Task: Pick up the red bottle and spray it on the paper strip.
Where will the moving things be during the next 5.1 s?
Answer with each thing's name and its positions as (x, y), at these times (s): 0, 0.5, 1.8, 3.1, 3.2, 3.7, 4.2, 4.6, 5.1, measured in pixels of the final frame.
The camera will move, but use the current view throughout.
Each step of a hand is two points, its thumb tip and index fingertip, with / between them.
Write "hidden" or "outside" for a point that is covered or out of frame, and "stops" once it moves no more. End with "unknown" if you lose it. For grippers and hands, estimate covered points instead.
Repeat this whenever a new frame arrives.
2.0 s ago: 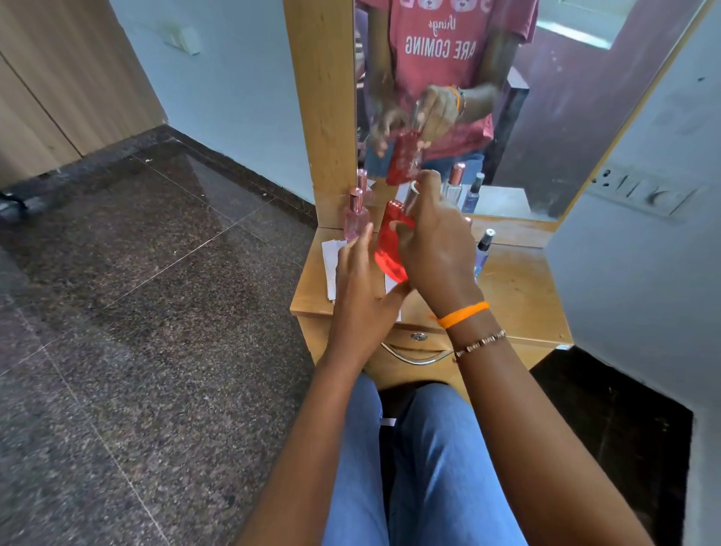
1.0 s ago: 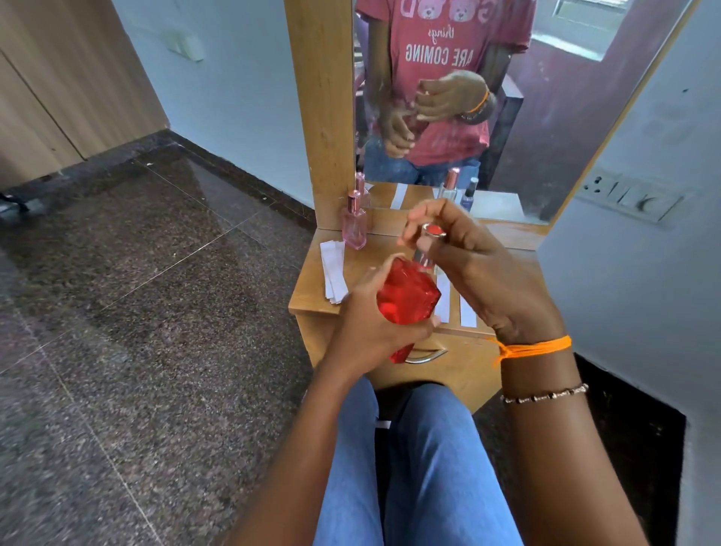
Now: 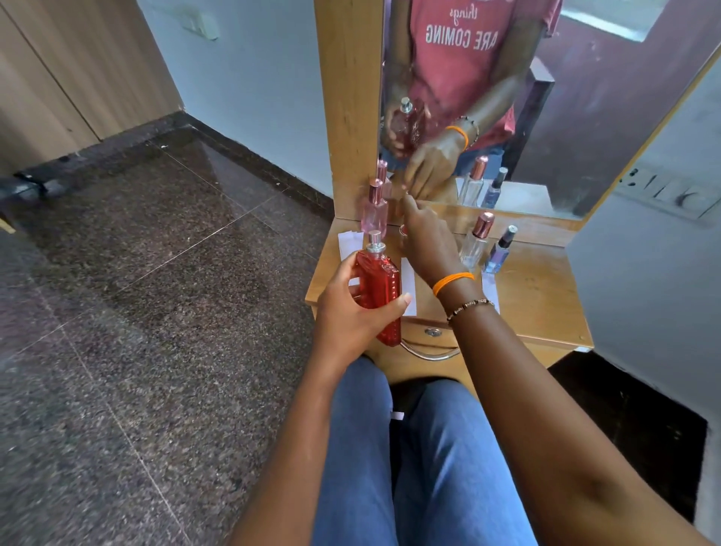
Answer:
red perfume bottle: (381, 293) (418, 291) (469, 327) (457, 290) (443, 277) (435, 267) stops
white paper strip: (409, 286) hidden (416, 297) (409, 300) (404, 297) (418, 293) (524, 312) (530, 297) (523, 297)
left hand: (409, 297)/(386, 254) (446, 307)/(417, 263) (426, 279)/(422, 274) (412, 278)/(409, 263) (406, 274)/(401, 259) (415, 268)/(419, 254) (500, 308)/(504, 293) (506, 316)/(517, 303) (502, 317)/(517, 307)
right hand: (413, 229)/(404, 208) (414, 290)/(413, 264) (469, 299)/(469, 248) (457, 280)/(473, 227) (445, 277)/(464, 222) (449, 276)/(472, 247) (528, 296)/(547, 293) (531, 281)/(538, 280) (537, 285)/(532, 278)

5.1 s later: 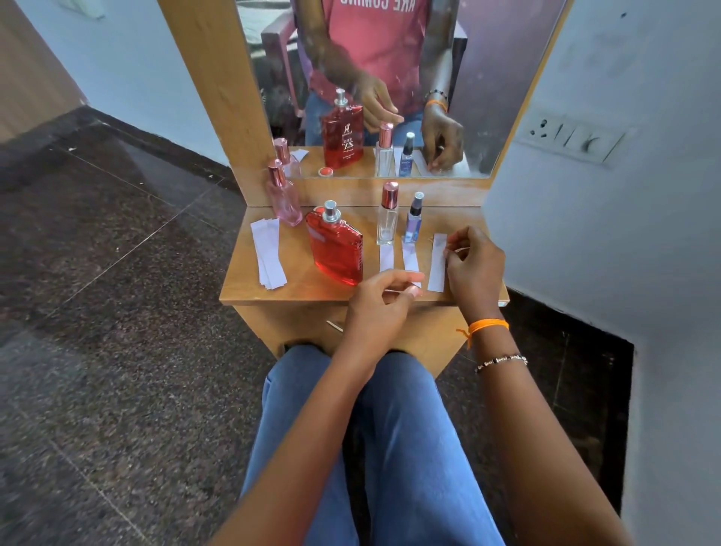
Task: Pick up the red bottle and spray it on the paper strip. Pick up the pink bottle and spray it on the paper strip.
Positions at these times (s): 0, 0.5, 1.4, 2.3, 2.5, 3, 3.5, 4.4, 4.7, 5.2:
red perfume bottle: (337, 248) (337, 248) (319, 251) (315, 251) (304, 254) (314, 260) (433, 281) (448, 206) (445, 207) (443, 213)
silver cap with red top: hidden hidden (307, 196) (299, 224) (300, 216) (296, 219) (453, 238) (462, 167) stops
left hand: (415, 287)/(428, 274) (385, 253)/(290, 203) (355, 267)/(289, 212) (350, 271)/(298, 216) (349, 250)/(310, 220) (351, 260)/(306, 223) (453, 308)/(419, 220) (439, 305)/(437, 271) (436, 308)/(433, 272) (281, 284)/(271, 252)
right hand: (455, 248)/(449, 242) (401, 242)/(390, 234) (323, 203)/(298, 180) (303, 231)/(283, 220) (309, 217)/(294, 210) (348, 253)/(319, 205) (413, 302)/(431, 264) (430, 219)/(450, 204) (423, 226)/(452, 199) (309, 271)/(308, 266)

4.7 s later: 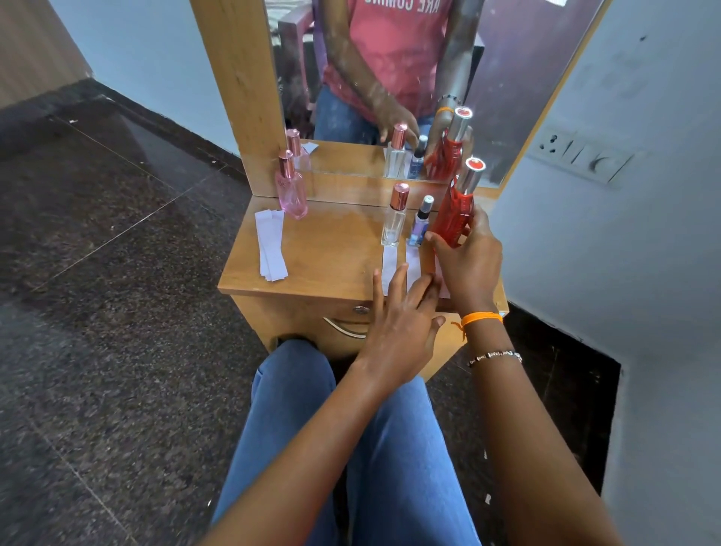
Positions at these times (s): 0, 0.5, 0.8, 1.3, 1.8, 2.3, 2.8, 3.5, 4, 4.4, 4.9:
pink perfume bottle: (292, 194) (292, 194) (292, 194) (292, 194) (292, 194) (296, 195) (320, 264) (319, 274) (332, 271) (360, 274) (385, 265)
metallic pink cap: (286, 163) (286, 163) (286, 163) (286, 163) (286, 163) (293, 166) (323, 222) (368, 256) (367, 261) (366, 264) (365, 269)
white paper strip: hidden hidden hidden (256, 234) (316, 259) (324, 279) (324, 279) (324, 279) (324, 279) (324, 279) (315, 260)
left hand: (435, 313)/(435, 277) (282, 277)/(275, 244) (271, 284)/(272, 259) (261, 295)/(267, 263) (288, 272)/(289, 234) (260, 252)/(270, 216) (317, 249)/(325, 239) (316, 260)/(326, 254) (332, 256)/(338, 244) (323, 234)/(310, 213) (323, 246)/(307, 228)
right hand: (429, 231)/(460, 206) (311, 266)/(311, 261) (278, 258)/(279, 251) (281, 242)/(284, 245) (336, 266)/(350, 255) (303, 197)/(300, 182) (320, 251)/(321, 217) (377, 265)/(371, 251) (350, 287)/(348, 242) (358, 286)/(364, 254) (383, 263)/(372, 236)

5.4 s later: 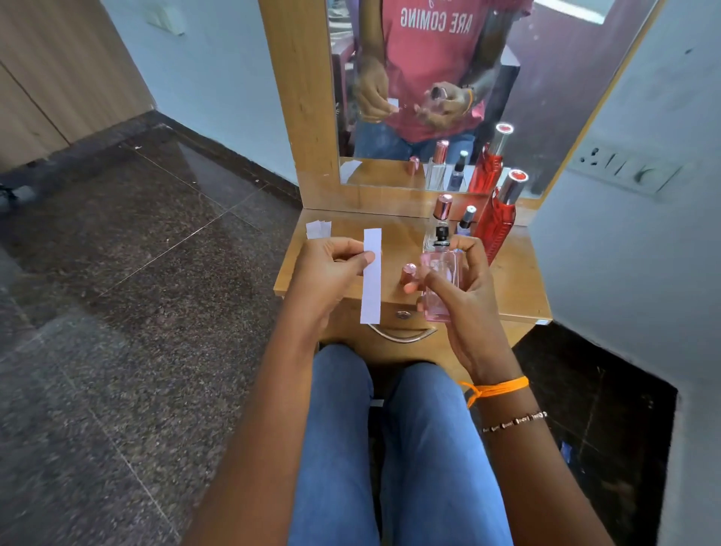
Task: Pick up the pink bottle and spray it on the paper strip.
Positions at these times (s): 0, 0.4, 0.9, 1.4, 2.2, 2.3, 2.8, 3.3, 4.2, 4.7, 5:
pink perfume bottle: (440, 283) (434, 279) (433, 285) (455, 297) (545, 268) (542, 256) (531, 250) (547, 271) (486, 315) (511, 323) (525, 300)
metallic pink cap: (409, 274) (409, 274) (409, 274) (409, 274) (409, 274) (409, 274) (407, 271) (404, 268) (487, 270) (524, 280) (540, 262)
white paper strip: (372, 276) (402, 307) (409, 312) (411, 309) (526, 285) (528, 279) (530, 274) (546, 268) stops
left hand: (372, 256)/(377, 253) (405, 278)/(407, 258) (413, 276)/(411, 257) (414, 277)/(412, 261) (485, 299)/(483, 289) (483, 302)/(482, 290) (444, 275)/(444, 256) (414, 273)/(410, 265) (460, 292)/(474, 305) (502, 336)/(501, 324) (522, 317)/(513, 303)
right hand: (417, 269)/(438, 250) (423, 281)/(420, 235) (434, 291)/(419, 244) (429, 279)/(449, 251) (518, 271)/(525, 261) (513, 261)/(523, 254) (519, 259)/(535, 250) (530, 275)/(541, 261) (479, 273)/(479, 251) (517, 280)/(532, 262) (514, 305)/(524, 281)

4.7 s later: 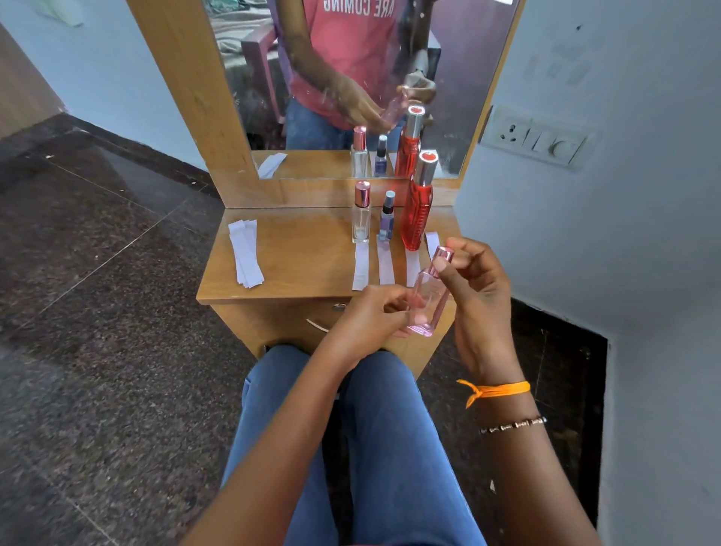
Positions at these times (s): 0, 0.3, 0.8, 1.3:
pink perfume bottle: (428, 304) (440, 280) (462, 218) (440, 221)
metallic pink cap: (440, 260) (455, 240) (479, 190) (447, 191)
left hand: (427, 317)/(428, 305) (444, 295)/(437, 283) (457, 298)/(439, 255) (452, 296)/(440, 254)
right hand: (433, 260)/(444, 242) (435, 285)/(442, 261) (464, 229)/(466, 209) (445, 224)/(442, 204)

